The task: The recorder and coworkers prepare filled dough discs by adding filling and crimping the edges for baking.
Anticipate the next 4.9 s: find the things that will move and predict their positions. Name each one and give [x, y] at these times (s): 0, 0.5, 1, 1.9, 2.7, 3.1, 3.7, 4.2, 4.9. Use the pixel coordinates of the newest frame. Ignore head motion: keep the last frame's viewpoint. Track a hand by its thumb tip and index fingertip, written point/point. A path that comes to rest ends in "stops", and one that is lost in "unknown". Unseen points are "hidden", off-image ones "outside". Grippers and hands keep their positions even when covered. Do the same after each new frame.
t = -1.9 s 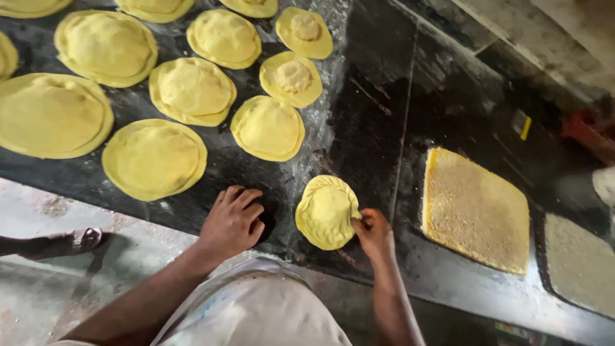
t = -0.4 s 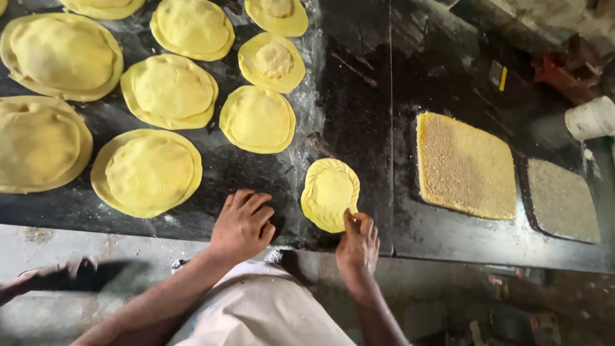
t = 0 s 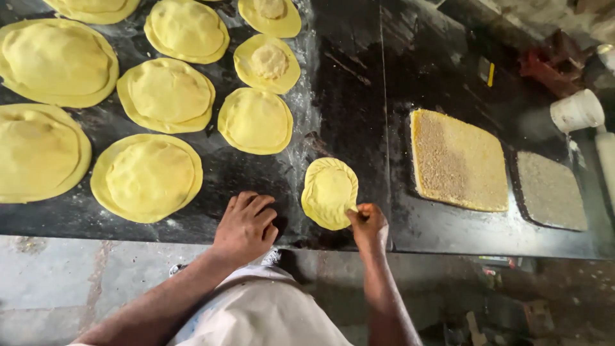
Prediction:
small filled dough disc with crimped edge: [330, 193] [331, 194] [332, 195] [338, 204] [331, 204] stops
left hand: [273, 227]/[272, 217] [274, 226]/[275, 215] [275, 221]/[276, 208] [276, 217]/[274, 203] [277, 217]/[276, 206] [279, 221]/[276, 210] stops
right hand: [351, 212]/[359, 210] [365, 202]/[370, 197] [344, 187]/[350, 183] [366, 188]/[361, 176] [357, 193]/[350, 184] [355, 186]/[354, 176] [358, 191]/[358, 180] [363, 206]/[364, 194] [357, 206]/[364, 198]

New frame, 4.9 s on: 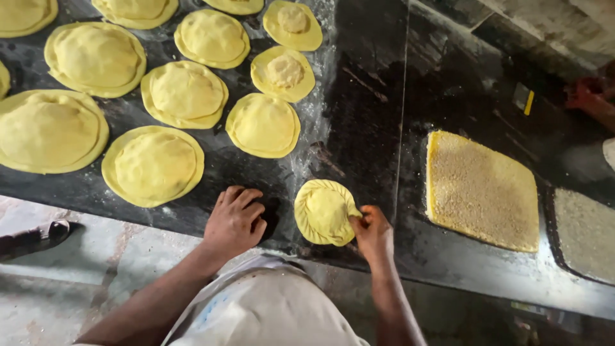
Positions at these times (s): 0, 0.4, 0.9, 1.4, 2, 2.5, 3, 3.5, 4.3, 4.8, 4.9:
right hand: [353, 216]/[361, 209] [352, 235]/[352, 220] [337, 236]/[343, 227] [336, 239]/[341, 230] [327, 245]/[337, 233] [330, 241]/[337, 233] [349, 205]/[365, 196] [334, 215]/[347, 196] [351, 198]/[347, 187] [363, 214]/[353, 202] [359, 205]/[354, 198]

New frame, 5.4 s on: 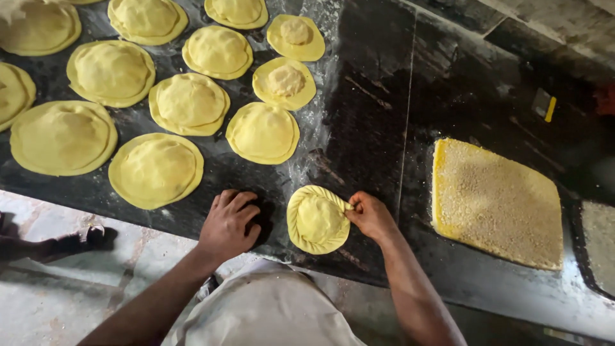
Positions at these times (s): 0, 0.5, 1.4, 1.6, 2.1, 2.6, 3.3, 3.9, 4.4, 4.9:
right hand: [347, 213]/[351, 207] [352, 234]/[347, 219] [350, 237]/[346, 224] [353, 224]/[358, 218] [348, 235]/[345, 225] [357, 233]/[349, 226] [351, 237]/[347, 222] [365, 212]/[359, 204] [326, 199]/[336, 175] [296, 198]/[309, 171]

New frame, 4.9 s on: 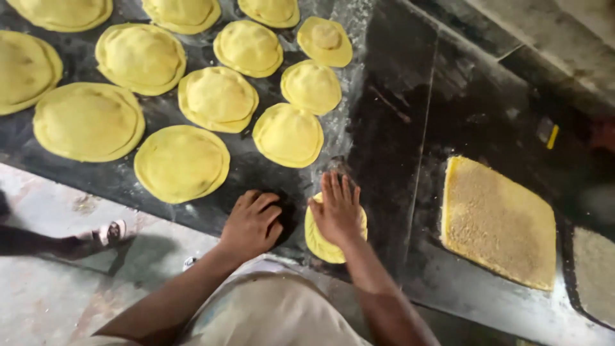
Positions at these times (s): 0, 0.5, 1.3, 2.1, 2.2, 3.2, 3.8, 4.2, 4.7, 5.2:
small filled dough disc with crimped edge: [335, 228] [330, 228] [397, 133] [384, 83] stops
medium filled yellow dough disc: [288, 135] [288, 135] [288, 135] [288, 135] [283, 135] [294, 198] [343, 227] [337, 226] stops
left hand: [277, 223]/[277, 211] [273, 225]/[274, 211] [274, 223]/[273, 208] [276, 223]/[273, 210] [276, 223]/[272, 210] [278, 207]/[246, 165] [313, 229]/[319, 202] [308, 246]/[315, 223] [307, 264]/[317, 243] [311, 256]/[312, 241]
right hand: [310, 201]/[324, 175] [335, 224]/[344, 200] [408, 129]/[416, 105] [304, 130]/[315, 108] [300, 124]/[312, 104] [314, 195]/[315, 177] [377, 228]/[383, 209] [356, 253]/[357, 237] [333, 273]/[329, 252] [339, 260]/[340, 243]

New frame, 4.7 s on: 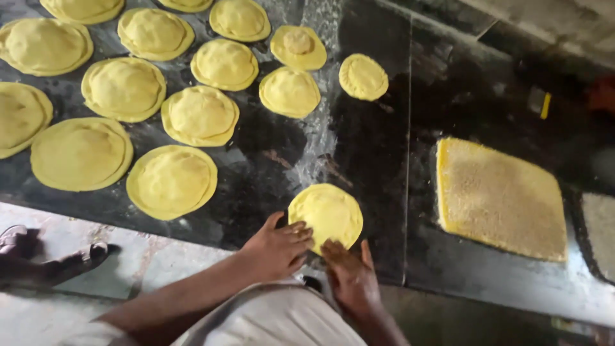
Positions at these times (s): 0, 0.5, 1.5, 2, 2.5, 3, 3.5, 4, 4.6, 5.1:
left hand: [302, 259]/[312, 238] [305, 251]/[305, 236] [311, 219]/[310, 207] [329, 215]/[326, 196] [333, 199]/[326, 195] [318, 201]/[320, 187] [303, 229]/[310, 209] [298, 248]/[306, 227] [299, 262]/[306, 240] [299, 257]/[307, 244]
right hand: [330, 265]/[324, 245] [334, 252]/[334, 235] [345, 223]/[346, 209] [342, 217]/[342, 201] [336, 200]/[334, 193] [343, 208]/[337, 194] [357, 219]/[351, 204] [351, 257]/[347, 236] [330, 274]/[326, 251] [336, 251]/[330, 236]

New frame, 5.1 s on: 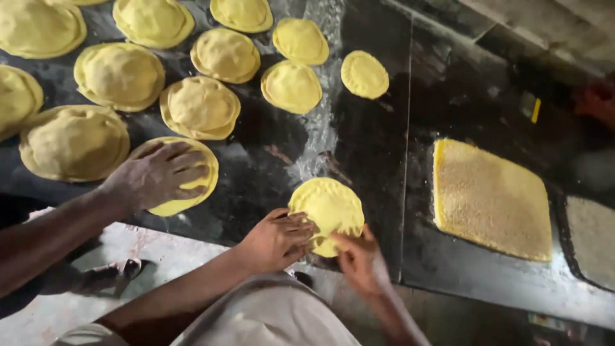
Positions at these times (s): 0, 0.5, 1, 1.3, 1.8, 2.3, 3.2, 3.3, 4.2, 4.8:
left hand: [306, 253]/[314, 241] [305, 228]/[301, 203] [304, 229]/[301, 205] [299, 230]/[298, 212] [295, 233]/[296, 214] [296, 234]/[300, 215] [293, 233]/[297, 213] stops
right hand: [341, 248]/[335, 233] [342, 182]/[338, 169] [343, 185]/[341, 177] [360, 197]/[345, 189] [346, 189]/[348, 181] [355, 194]/[353, 184] [358, 210]/[358, 201] [359, 218]/[358, 206] [361, 208]/[369, 198] [360, 214]/[368, 208]

